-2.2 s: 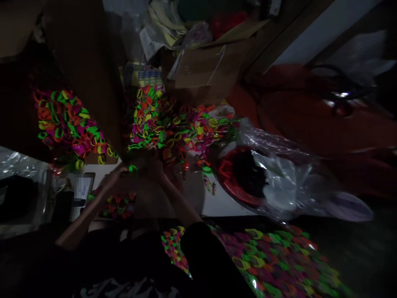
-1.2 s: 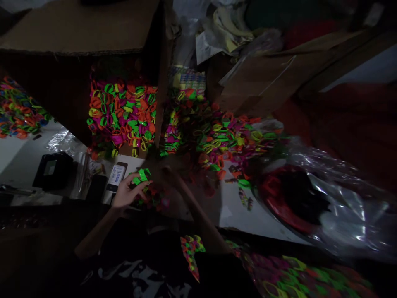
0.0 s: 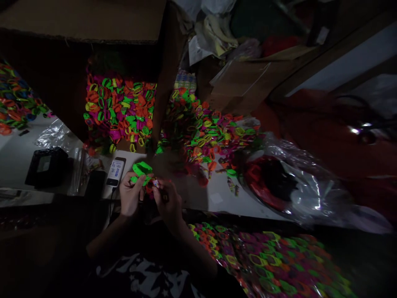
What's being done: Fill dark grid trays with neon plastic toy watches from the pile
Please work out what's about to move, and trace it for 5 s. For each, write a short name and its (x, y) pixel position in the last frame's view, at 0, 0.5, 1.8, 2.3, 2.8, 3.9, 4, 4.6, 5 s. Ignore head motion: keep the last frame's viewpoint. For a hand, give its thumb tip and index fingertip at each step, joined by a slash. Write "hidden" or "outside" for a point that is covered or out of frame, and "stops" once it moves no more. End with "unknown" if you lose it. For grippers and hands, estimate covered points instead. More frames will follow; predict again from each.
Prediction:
green toy watch: (142, 171) (143, 174) (153, 183) (154, 184) (147, 184) (145, 186) (146, 187) (155, 199) (160, 202)
left hand: (144, 175)/(140, 180) (146, 178)/(141, 181) (155, 187)/(152, 191) (158, 191)/(156, 188) (150, 184)/(152, 176) (153, 188)/(154, 177) (153, 190)/(156, 180) (158, 213)/(173, 208) (158, 212)/(159, 190)
right hand: (155, 187)/(155, 184) (150, 190)/(149, 189) (154, 196)/(160, 188) (158, 195)/(161, 193) (192, 175)/(193, 171) (157, 194)/(157, 193) (158, 195)/(158, 194) (163, 214)/(155, 204) (165, 211)/(164, 199)

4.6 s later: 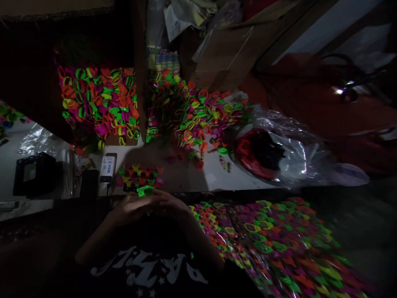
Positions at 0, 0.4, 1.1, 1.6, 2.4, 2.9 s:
green toy watch: (145, 191) (150, 193) (150, 190) (181, 167) (152, 186) (147, 186)
dark grid tray of watches: (140, 178) (140, 178) (140, 178) (143, 179) (155, 168) (155, 168)
left hand: (149, 205)/(163, 197) (149, 204)/(147, 182) (146, 195)/(148, 183) (133, 187)/(136, 171) (135, 185)/(136, 181) (138, 189)/(140, 184)
right hand: (154, 205)/(147, 196) (156, 201)/(155, 190) (154, 199)/(160, 191) (183, 174)/(179, 175) (146, 191)/(148, 186) (146, 190)/(144, 188)

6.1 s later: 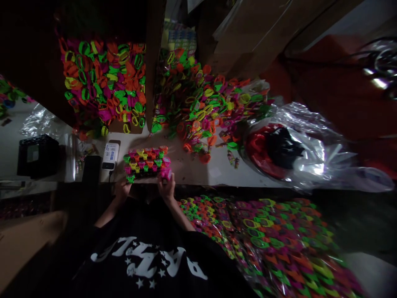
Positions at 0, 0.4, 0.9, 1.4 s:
pink toy watch: (166, 171) (146, 182) (142, 179) (140, 180)
right hand: (160, 176)/(161, 174) (141, 183)/(137, 178) stops

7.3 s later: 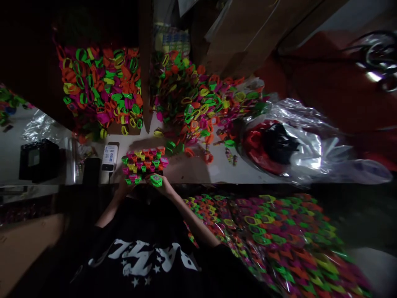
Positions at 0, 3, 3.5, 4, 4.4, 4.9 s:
green toy watch: hidden (145, 157) (138, 138) (134, 124) (135, 131) (140, 162)
left hand: (138, 179)/(135, 173) (139, 164)/(137, 157) (137, 146)/(136, 155) (141, 136)/(140, 138) (144, 142)/(141, 140) (147, 164)/(146, 156)
right hand: (148, 183)/(147, 179) (151, 157)/(145, 156) unknown

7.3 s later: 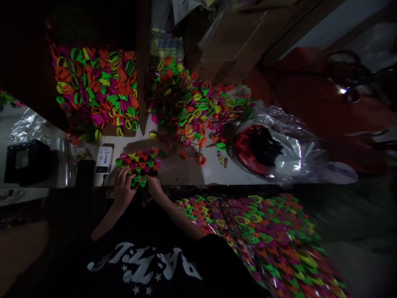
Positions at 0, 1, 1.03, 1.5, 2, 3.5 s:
yellow toy watch: (153, 135) (153, 135) (153, 135) (153, 135) (152, 133) (134, 170)
left hand: (134, 183)/(136, 176) (135, 180)/(137, 173) (135, 180)/(138, 173) (147, 157)/(146, 150) (158, 134)/(155, 133) (143, 176)/(139, 171)
right hand: (145, 183)/(140, 181) (135, 176)/(132, 173) (135, 176)/(132, 173) (173, 177)/(170, 173) (219, 156)/(218, 156) (153, 183)/(148, 176)

